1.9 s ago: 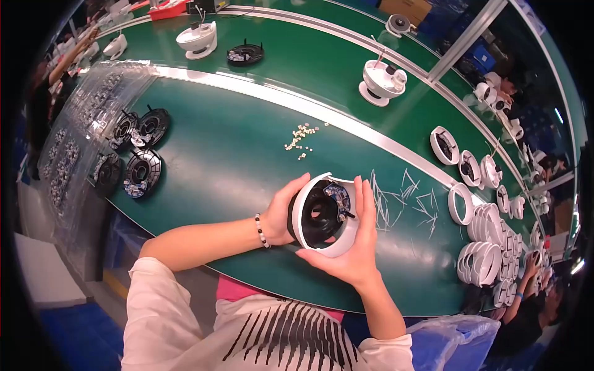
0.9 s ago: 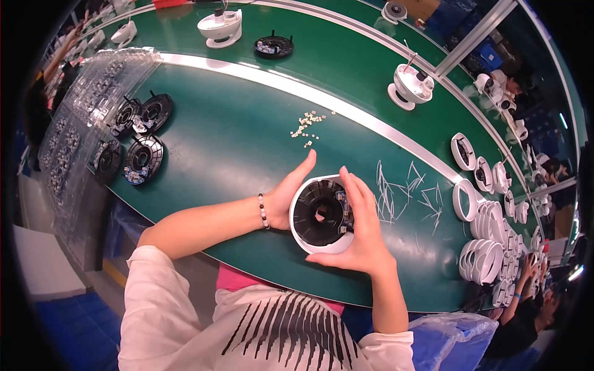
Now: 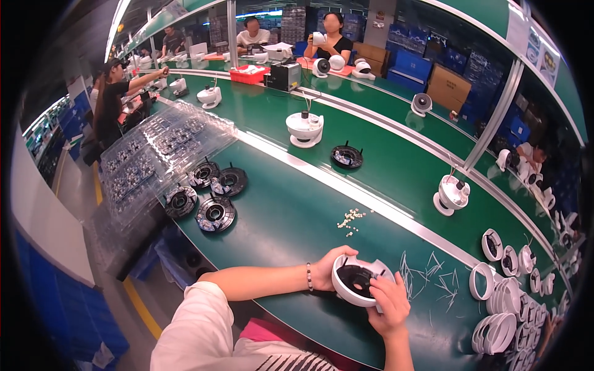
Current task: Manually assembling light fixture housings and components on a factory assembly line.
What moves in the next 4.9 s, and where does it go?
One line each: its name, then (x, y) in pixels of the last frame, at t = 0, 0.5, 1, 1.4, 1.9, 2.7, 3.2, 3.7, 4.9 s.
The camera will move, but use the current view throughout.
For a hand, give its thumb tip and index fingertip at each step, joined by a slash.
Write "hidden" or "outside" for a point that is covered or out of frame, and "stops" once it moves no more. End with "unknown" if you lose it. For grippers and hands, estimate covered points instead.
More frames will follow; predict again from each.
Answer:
white plastic housing ring: (362, 281) (380, 280) (446, 209) (446, 197) (451, 217) stops
black disc with circuit board: (358, 279) (380, 279) (444, 211) (444, 198) (450, 217) stops
white plastic housing ring: (481, 282) (481, 282) (481, 282) (482, 280) (475, 260) (366, 298) (351, 305) (387, 265) (339, 267)
black disc with circuit board: (346, 157) (346, 157) (346, 157) (346, 157) (399, 185) (402, 207) (374, 232) (354, 249) (332, 257)
left hand: (356, 250)/(375, 268) (375, 254)/(387, 272) (425, 196)/(429, 192) (426, 182)/(421, 175) (391, 174)/(385, 164) (392, 189)/(380, 188) (370, 206)/(369, 199) (345, 237)/(346, 227) (331, 241)/(350, 252)
right hand: (364, 300)/(372, 288) (391, 301)/(399, 289) (479, 288)/(494, 278) (474, 296)/(479, 292) (461, 282)/(464, 279) (340, 313)/(350, 315) (344, 332)/(363, 280) (366, 289)/(418, 244) (325, 299)/(376, 249)

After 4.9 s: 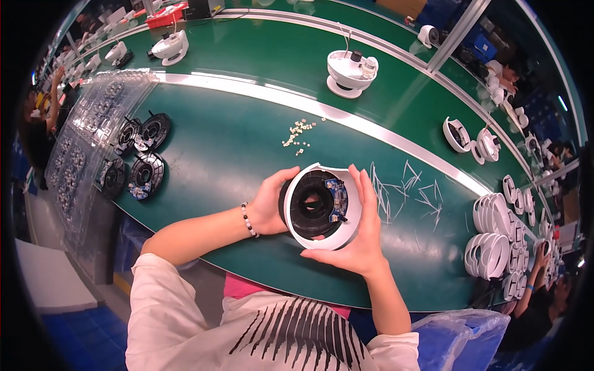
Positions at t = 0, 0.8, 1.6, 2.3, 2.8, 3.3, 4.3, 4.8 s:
white plastic housing ring: (322, 208) (308, 202) (318, 125) (332, 80) stops
black disc with circuit board: (314, 203) (304, 197) (320, 121) (331, 80) stops
white plastic housing ring: hidden hidden (497, 249) (497, 249) (497, 249) (497, 249) (481, 250) (472, 240)
left hand: (298, 164)/(326, 176) (288, 150)/(332, 180) (273, 106)/(292, 112) (281, 60)/(265, 48) unknown
right hand: (307, 250)/(369, 169) (307, 249)/(339, 166) (335, 279)/(397, 217) unknown

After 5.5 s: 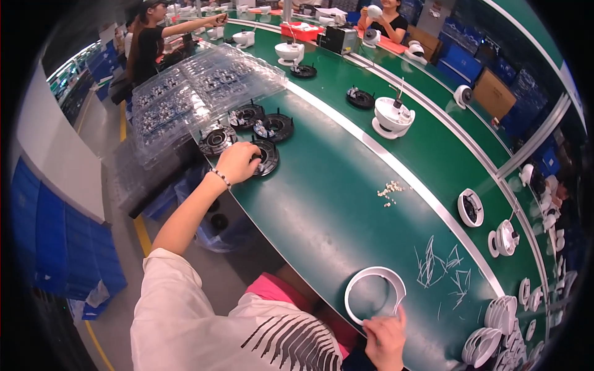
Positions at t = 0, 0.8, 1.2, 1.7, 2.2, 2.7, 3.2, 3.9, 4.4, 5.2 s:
white plastic housing ring: (375, 296) (385, 291) (399, 295) (399, 293) (418, 249) (411, 242) (401, 245) (403, 239) (402, 148) (415, 142)
black disc with circuit board: (260, 158) (344, 203) (399, 231) (405, 234) (405, 243) (399, 238) (398, 245) (401, 238) (399, 147) (415, 142)
white plastic housing ring: (487, 347) (487, 347) (487, 347) (487, 347) (487, 347) (487, 347) (487, 347) (487, 347) (487, 347) (492, 304)
black disc with circuit board: (360, 98) (360, 98) (360, 98) (360, 98) (360, 98) (360, 98) (360, 98) (360, 98) (360, 98) (447, 162)
left hand: (258, 161)/(258, 154) (347, 191)/(345, 179) (399, 215)/(399, 211) (399, 215)/(399, 210) (396, 214)/(413, 231) (396, 207)/(412, 223) (390, 197)/(411, 234) (396, 213)/(411, 221) (377, 126)/(386, 133) (423, 161)/(430, 155)
right hand: (372, 328)/(373, 323) (360, 318)/(367, 313) (367, 314)/(419, 283) (372, 309)/(422, 276) (381, 266)/(439, 241) (377, 264)/(434, 231) (371, 273)/(421, 225) (372, 259)/(427, 228) (482, 298)/(494, 301) (480, 306)/(483, 309)

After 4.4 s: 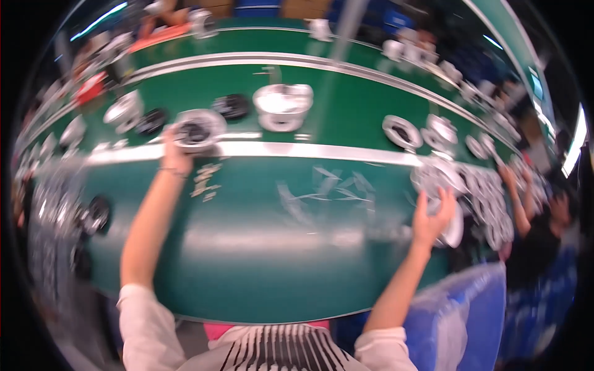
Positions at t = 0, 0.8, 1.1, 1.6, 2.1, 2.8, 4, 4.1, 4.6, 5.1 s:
white plastic housing ring: (198, 131) (191, 119) stops
black disc with circuit board: (195, 132) (190, 119) stops
white plastic housing ring: (449, 223) (435, 199) (417, 196) (230, 288) (221, 293) (227, 278) (207, 234) (193, 222) (188, 220) (178, 232)
black disc with circuit board: (231, 107) (255, 105) (238, 134) (198, 221) (206, 230) (189, 245) (190, 224) (191, 221) (178, 230) (174, 232)
left hand: (174, 126)/(190, 123) (247, 115)/(252, 103) (259, 102)/(257, 106) (203, 237)/(200, 228) (218, 214)/(226, 193) (187, 234)/(191, 215) (185, 216)/(189, 202) (176, 208)/(192, 198) (168, 195)/(199, 198) (158, 194)/(199, 203)
right hand: (418, 196)/(435, 189) (422, 209)/(429, 209) (392, 216)/(397, 212) (269, 308)/(262, 308) (238, 316)/(228, 302) (230, 307)/(245, 248) (200, 266)/(249, 199) (191, 253)/(233, 186) (186, 253)/(225, 183) (184, 265)/(191, 194)

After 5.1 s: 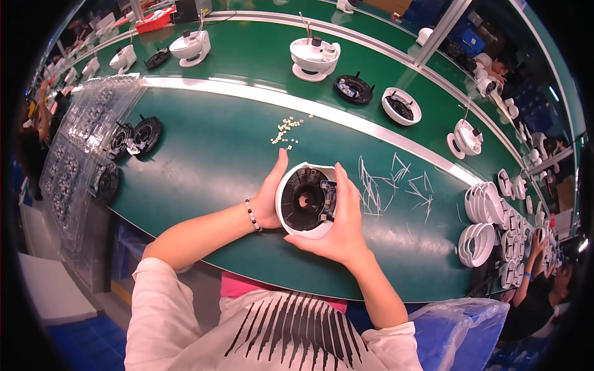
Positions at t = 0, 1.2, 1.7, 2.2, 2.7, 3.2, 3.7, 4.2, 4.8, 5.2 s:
white plastic housing ring: (309, 200) (289, 177) (290, 177) (273, 129) (262, 58) (287, 53) stops
black disc with circuit board: (307, 199) (290, 177) (282, 192) (270, 126) (261, 57) (286, 53) stops
white plastic housing ring: (482, 245) (482, 245) (482, 245) (482, 245) (467, 234) (483, 229) (475, 201) (241, 236) (266, 203) (259, 204)
black disc with circuit board: (354, 89) (354, 89) (354, 89) (354, 89) (354, 89) (421, 98) (356, 76) (184, 114) (194, 116) (193, 126)
left hand: (280, 147)/(329, 172) (275, 138)/(305, 161) (275, 153)/(285, 175) (244, 115)/(262, 118) (257, 59)/(243, 49) (385, 105)/(394, 102) (317, 125)/(325, 107) (240, 148)/(237, 129) (223, 129)/(226, 120) (226, 116)/(231, 116)
right hand: (295, 234)/(343, 166) (288, 207)/(311, 160) (295, 198)/(311, 172) (394, 185)/(423, 166) (463, 223)/(463, 230) (467, 227)/(475, 229) (448, 211)/(461, 212) (282, 251)/(270, 247) (242, 240)/(244, 229) (252, 237)/(261, 164)

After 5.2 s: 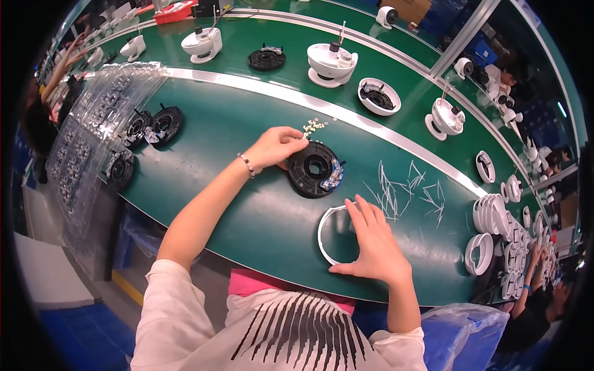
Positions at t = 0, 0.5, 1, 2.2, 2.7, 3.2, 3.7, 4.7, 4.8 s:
white plastic housing ring: (346, 237) (345, 177) (314, 178) (288, 165) (286, 160) (291, 159) (294, 157) (298, 152) (298, 148)
black disc with circuit board: (314, 169) (324, 177) (296, 172) (296, 176) (293, 172) (299, 167) stops
left hand: (306, 142)/(302, 139) (316, 169)/(317, 157) (277, 130)/(314, 139) (275, 136)/(310, 151) (276, 133)/(305, 144) (280, 139)/(296, 163) (280, 143)/(303, 155) (276, 133)/(295, 136) (276, 132)/(294, 132)
right hand: (338, 266)/(353, 201) (332, 199)/(376, 156) (303, 208)/(350, 154) (275, 204)/(317, 139) (274, 201)/(314, 138) (294, 181)/(306, 161) (304, 172)/(316, 148) (308, 177)/(343, 127) (311, 173)/(346, 129)

